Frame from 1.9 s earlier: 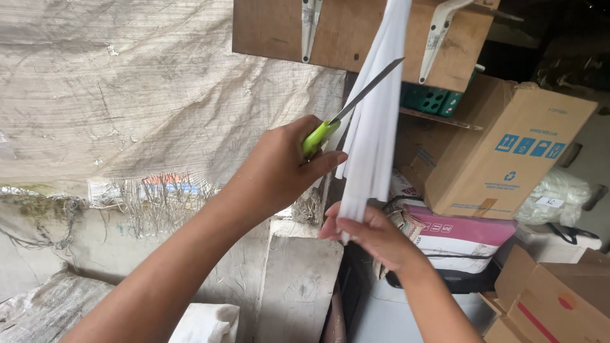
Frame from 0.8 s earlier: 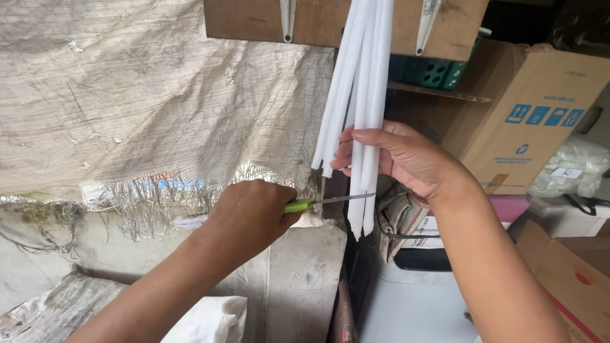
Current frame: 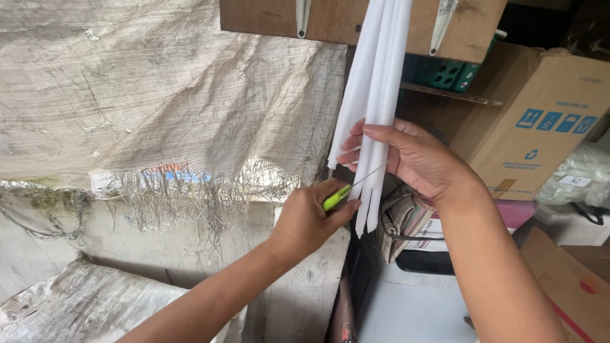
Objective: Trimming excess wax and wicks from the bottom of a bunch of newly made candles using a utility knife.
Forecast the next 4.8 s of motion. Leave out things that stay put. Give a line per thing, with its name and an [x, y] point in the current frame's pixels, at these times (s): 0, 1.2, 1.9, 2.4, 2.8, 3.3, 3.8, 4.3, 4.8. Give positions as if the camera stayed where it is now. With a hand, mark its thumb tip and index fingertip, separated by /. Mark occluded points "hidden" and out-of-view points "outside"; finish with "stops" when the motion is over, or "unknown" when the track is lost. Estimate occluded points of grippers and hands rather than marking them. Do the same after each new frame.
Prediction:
green utility knife: [335, 197] [284, 194] [289, 192] [253, 238] [251, 244] [254, 228] [276, 186] [291, 208] [285, 196]
bunch of white candles on a stick: [375, 100] [375, 100] [376, 78] [376, 78] [376, 78] [368, 69] [368, 76] stops
left hand: [355, 206]/[347, 200] [296, 187]/[290, 199] [305, 193]/[311, 199] [273, 236]/[255, 247] [272, 242]/[255, 253] [273, 228]/[265, 224] [303, 190]/[288, 189] [313, 211]/[298, 214] [302, 197]/[293, 199]
right hand: [364, 129]/[347, 132] [366, 196]/[346, 205] [366, 230]/[350, 247] [317, 316]/[312, 314] [376, 180]/[365, 169] [344, 136]/[360, 137] [349, 161]/[358, 159] [351, 161]/[357, 164] [362, 169]/[370, 177]

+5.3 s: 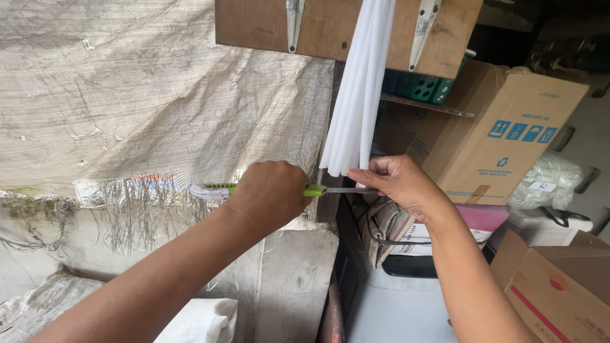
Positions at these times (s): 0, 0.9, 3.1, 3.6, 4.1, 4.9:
green utility knife: [283, 191] [277, 185] outside outside hidden hidden
bunch of white candles on a stick: [360, 88] [360, 89] hidden outside hidden hidden
left hand: [301, 196]/[292, 192] [291, 184]/[281, 190] [305, 66]/[302, 59] unknown

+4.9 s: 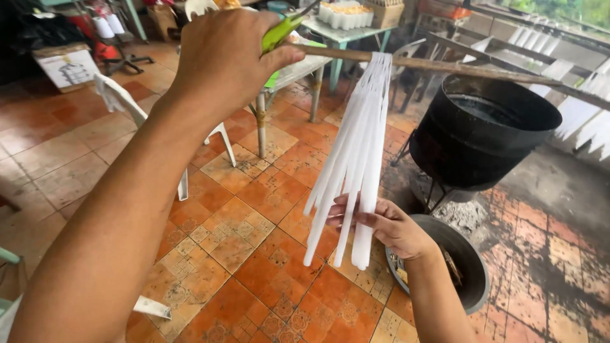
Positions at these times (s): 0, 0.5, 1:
green utility knife: [281, 31] outside outside
bunch of white candles on a stick: [357, 157] [362, 61] [374, 10]
left hand: [304, 54]/[265, 55] outside outside
right hand: [357, 216]/[335, 203] [358, 118]/[354, 117] [373, 52]/[368, 52]

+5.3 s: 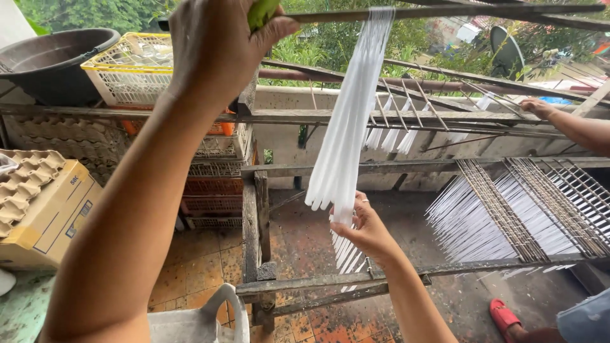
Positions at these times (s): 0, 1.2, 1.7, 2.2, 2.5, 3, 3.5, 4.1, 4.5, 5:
green utility knife: [263, 11] [265, 180] [192, 341] outside hidden hidden hidden hidden outside outside
bunch of white candles on a stick: [350, 124] [318, 222] [265, 325] outside outside outside hidden hidden outside outside
left hand: [300, 30]/[272, 23] [278, 183]/[268, 184] [194, 323]/[202, 308] outside unknown
right hand: [329, 226]/[328, 216] [304, 202]/[362, 180] [267, 273]/[269, 258] outside outside outside unknown

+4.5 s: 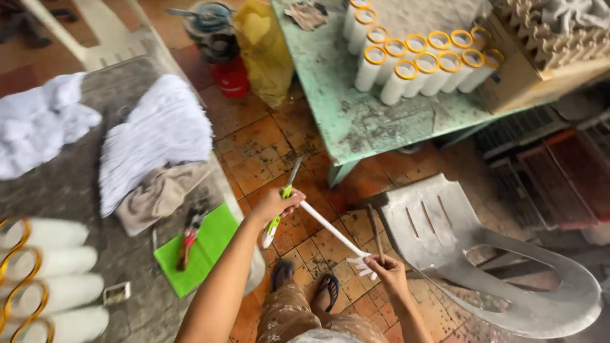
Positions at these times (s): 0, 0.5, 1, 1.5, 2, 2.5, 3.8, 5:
green utility knife: [283, 200] [331, 146] [319, 156] [320, 160] [319, 163] [314, 161] outside hidden
bunch of white candles on a stick: [357, 255] [364, 194] [366, 198] [366, 193] [367, 196] [371, 210] outside hidden
left hand: [301, 199]/[303, 202] [344, 148]/[340, 150] [329, 150]/[324, 159] [331, 154]/[324, 162] [331, 158]/[324, 164] [330, 159]/[322, 160] outside unknown
right hand: [365, 263]/[365, 264] [372, 213]/[371, 215] [373, 208]/[375, 210] [376, 208]/[377, 209] [377, 209]/[377, 210] [384, 228]/[381, 229] outside unknown

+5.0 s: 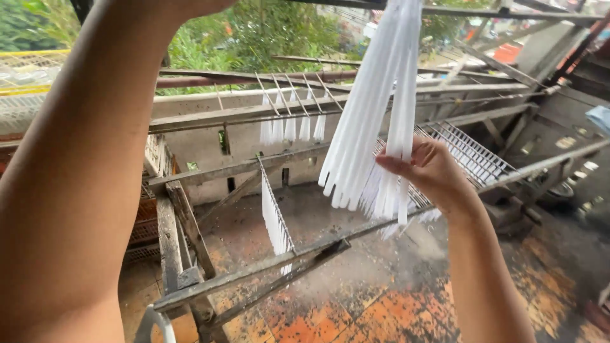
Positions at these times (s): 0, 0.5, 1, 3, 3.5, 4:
bunch of white candles on a stick: [376, 114] [332, 71] [250, 64] [265, 96] [268, 93] [267, 83]
right hand: [382, 160]/[382, 152] [346, 151]/[335, 147] [270, 162]/[265, 154] [265, 103]/[268, 100] [276, 106]/[276, 99] [274, 102]/[270, 91]

